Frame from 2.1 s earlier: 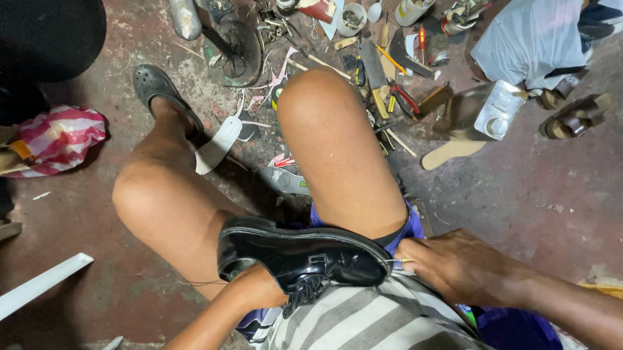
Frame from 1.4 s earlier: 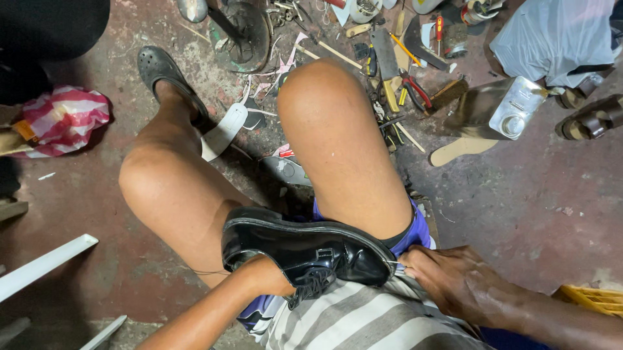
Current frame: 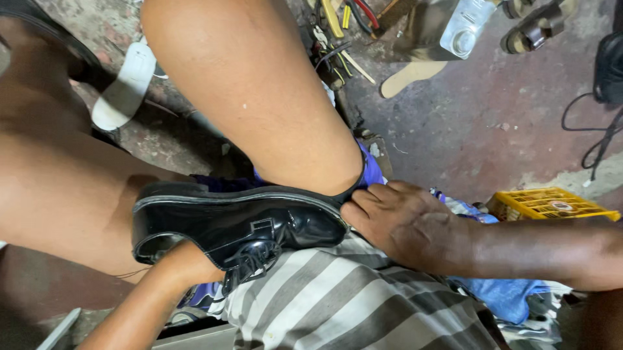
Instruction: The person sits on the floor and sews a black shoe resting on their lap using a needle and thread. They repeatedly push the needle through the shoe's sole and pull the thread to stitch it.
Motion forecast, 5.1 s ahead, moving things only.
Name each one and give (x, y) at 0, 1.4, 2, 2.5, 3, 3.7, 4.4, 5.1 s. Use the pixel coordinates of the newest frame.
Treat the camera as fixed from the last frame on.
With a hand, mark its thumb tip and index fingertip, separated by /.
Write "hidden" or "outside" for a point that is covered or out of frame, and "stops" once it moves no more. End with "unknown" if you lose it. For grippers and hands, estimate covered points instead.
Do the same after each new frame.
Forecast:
black leather shoe: (238, 226) (240, 215) (232, 218) (215, 223) (211, 222) (222, 225) (224, 224) (259, 214)
stitching awl with brass-colored handle: hidden hidden (381, 220) (407, 187) (398, 194) (344, 208) (365, 210) (383, 211)
black sewing thread: (127, 274) (149, 263) (153, 261) (331, 204) (326, 203) (334, 211) (353, 237) (152, 257)
left hand: (258, 256)/(270, 210) (295, 263)/(279, 245) (325, 209)/(323, 182) (308, 222)/(326, 175) (296, 221)/(316, 179) (357, 256)/(317, 146) (356, 242)/(319, 141) (213, 271)/(179, 255)
right hand: (371, 225)/(363, 217) (372, 213)/(412, 192) (355, 248)/(344, 203) (393, 194)/(377, 183) (386, 212)/(389, 214) (351, 209)/(357, 202) (395, 215)/(377, 190) (349, 248)/(355, 187)

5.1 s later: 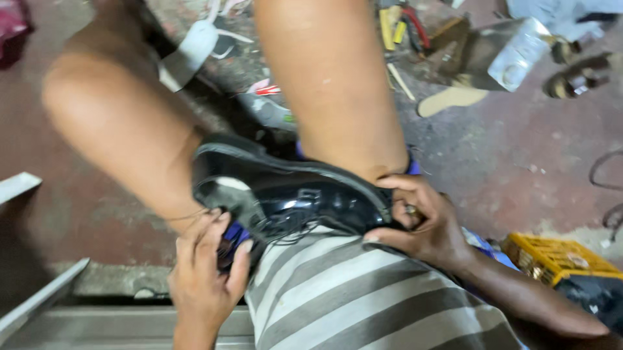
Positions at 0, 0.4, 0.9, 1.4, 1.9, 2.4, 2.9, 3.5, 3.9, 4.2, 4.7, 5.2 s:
black leather shoe: (290, 194) (293, 193) (278, 198) (280, 196) (275, 196) (270, 199) (263, 188) (268, 192) (265, 202) (262, 200) (260, 195) (262, 201)
stitching awl with brass-colored handle: (409, 209) (409, 205) (396, 207) (395, 208) (395, 211) (395, 203) (396, 192) hidden hidden hidden hidden hidden
black sewing thread: (190, 216) (183, 227) (146, 216) (159, 200) (147, 197) (146, 207) (134, 197) (141, 199) (148, 200) (145, 198) (141, 201) (145, 203)
left hand: (240, 241)/(215, 218) (245, 243)/(224, 245) (43, 220)/(47, 227) (245, 226)/(233, 218) (233, 228)/(222, 231) (236, 231)/(241, 218) (241, 232)/(241, 222) (252, 256)/(254, 215) (271, 269)/(284, 224) (275, 266)/(283, 227) (286, 257)/(299, 212) (281, 264)/(297, 225)
right hand: (370, 240)/(384, 182) (372, 231)/(382, 181) (361, 232)/(369, 186) (360, 238)/(365, 192) (357, 242)/(357, 191) (377, 240)/(365, 183) (377, 202)/(383, 211) (362, 182)/(375, 200) (446, 154)/(428, 142) (411, 229)/(381, 201) (418, 246)/(375, 202) (407, 235)/(374, 205)

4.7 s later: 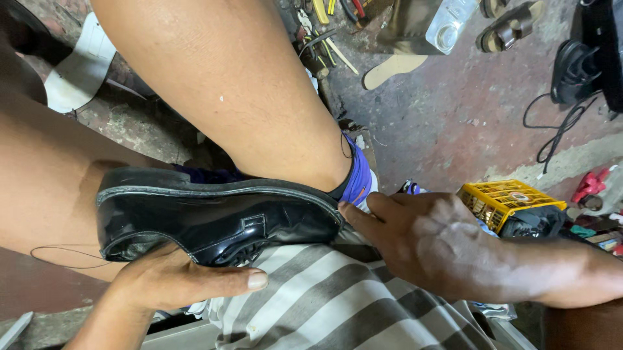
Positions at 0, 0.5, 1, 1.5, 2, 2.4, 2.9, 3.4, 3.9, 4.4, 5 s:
black leather shoe: (219, 218) (223, 222) (227, 222) (220, 222) (222, 215) (203, 224) (230, 210) (227, 207) (230, 209) (236, 212) (239, 217)
stitching awl with brass-colored handle: hidden hidden (354, 219) (342, 226) (358, 224) (381, 221) (366, 211) (364, 210) (372, 206) (376, 207) (385, 195)
black sewing thread: (64, 254) (73, 251) (82, 242) (79, 242) (73, 245) (116, 230) (179, 242) (140, 253) (112, 258) (116, 263) (129, 264)
left hand: (258, 284)/(266, 227) (253, 289)/(266, 239) (258, 293)/(266, 229) (268, 293)/(274, 225) (239, 266)/(241, 233) outside/(6, 319) (172, 253)/(149, 248) outside (116, 287)/(58, 276) (63, 301)/(20, 296) (190, 306)/(183, 293)
right hand: (393, 247)/(346, 206) (382, 238)/(345, 211) (376, 224)/(354, 214) (370, 231)/(359, 217) (358, 226)/(349, 212) (272, 298)/(228, 264) (302, 269)/(264, 270) (303, 269)/(267, 265) (278, 286)/(280, 276) (286, 280)/(271, 276) (285, 285)/(273, 279)

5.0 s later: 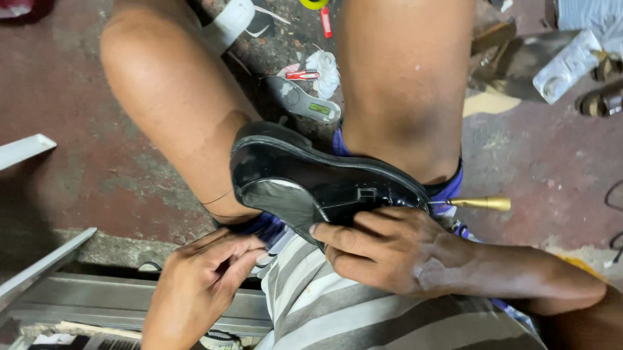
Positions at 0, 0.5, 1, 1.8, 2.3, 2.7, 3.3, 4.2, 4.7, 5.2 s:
black leather shoe: (325, 189) (314, 195) (304, 188) (290, 193) (295, 188) (291, 188) (291, 190) (315, 176) (327, 171) (297, 174)
stitching awl with brass-colored handle: (477, 203) (469, 204) (447, 213) (410, 207) (405, 213) (405, 209) (408, 207) (447, 201) (470, 197) (467, 202)
black sewing thread: (219, 202) (215, 201) (211, 199) (194, 199) (198, 197) (198, 196) (209, 195) (229, 188) (266, 180) (220, 194)
left hand: (257, 256)/(253, 243) (277, 239)/(274, 231) (300, 222)/(311, 207) (302, 228)/(314, 205) (309, 219)/(330, 186) (303, 226)/(328, 178) (308, 219)/(333, 182) (331, 240)/(323, 214) (413, 196)/(422, 180) (410, 230)/(435, 159)
right hand: (351, 262)/(341, 253) (337, 290)/(338, 277) (354, 276)/(329, 251) (418, 219)/(415, 206) (415, 228)/(413, 209) (417, 220)/(412, 204) (411, 217)/(442, 207) (438, 218)/(488, 202) (437, 233)/(435, 188) (444, 219)/(442, 214)

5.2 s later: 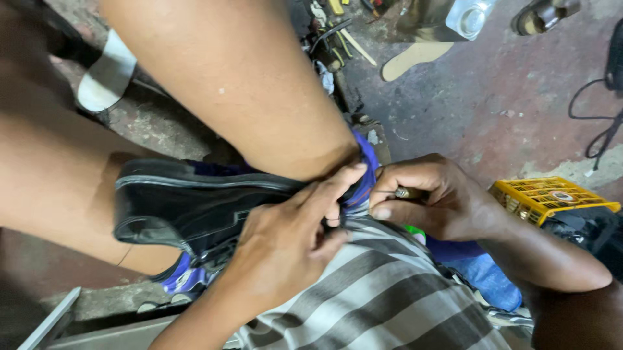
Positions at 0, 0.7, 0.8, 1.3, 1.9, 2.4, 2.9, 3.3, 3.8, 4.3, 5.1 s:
black leather shoe: (219, 206) (228, 200) (222, 202) (237, 210) (235, 200) (244, 206) (241, 206) (247, 209) (263, 200) (252, 201) (235, 212)
stitching awl with brass-colored handle: (401, 192) (400, 195) (400, 195) (400, 196) (367, 202) (368, 202) (368, 208) (372, 208) (383, 204) (378, 206) hidden
black sewing thread: (125, 257) (132, 238) (131, 244) (362, 174) (154, 254) (124, 248) (118, 236) (134, 249) (157, 237) (111, 256) (116, 254)
left hand: (346, 236)/(353, 159) (366, 242)/(351, 132) (364, 238)/(348, 128) (167, 271)/(172, 261) (180, 243)/(152, 266) (91, 259)/(92, 262) (209, 243)/(195, 247) (115, 271)/(123, 270) (142, 254)/(143, 252) (207, 233)/(207, 222) (211, 233)/(217, 226)
right hand: (381, 215)/(379, 210) (514, 96)/(490, 81) (437, 173)/(414, 152) (389, 217)/(376, 178) (334, 236)/(336, 188) (339, 233)/(338, 188) (336, 241)/(336, 194) (345, 239)/(346, 194) (357, 230)/(360, 186) (348, 233)/(352, 189) (361, 251)/(338, 177)

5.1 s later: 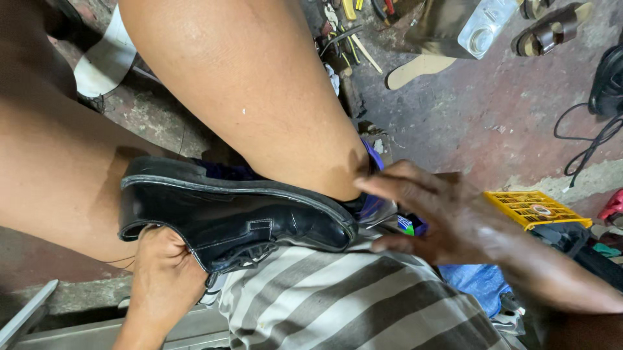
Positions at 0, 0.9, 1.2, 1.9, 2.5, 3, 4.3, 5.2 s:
black leather shoe: (237, 214) (235, 212) (235, 218) (231, 223) (226, 216) (227, 222) (222, 229) (214, 228)
black sewing thread: (119, 261) (121, 265) (118, 265) (116, 262) (110, 267) (111, 266) (122, 263) (143, 254)
left hand: (217, 237)/(223, 230) (224, 256)/(219, 247) (217, 256)/(202, 264) (247, 243)/(259, 215) (255, 240)/(270, 207) (251, 245)/(267, 213) (270, 245)/(281, 221) (44, 287)/(25, 276)
right hand: (370, 253)/(348, 181) (312, 219)/(332, 223) (316, 203)/(336, 216) (384, 233)/(354, 210) (387, 247)/(347, 207) (382, 236)/(344, 207) (368, 240)/(348, 219) (311, 265)/(294, 232)

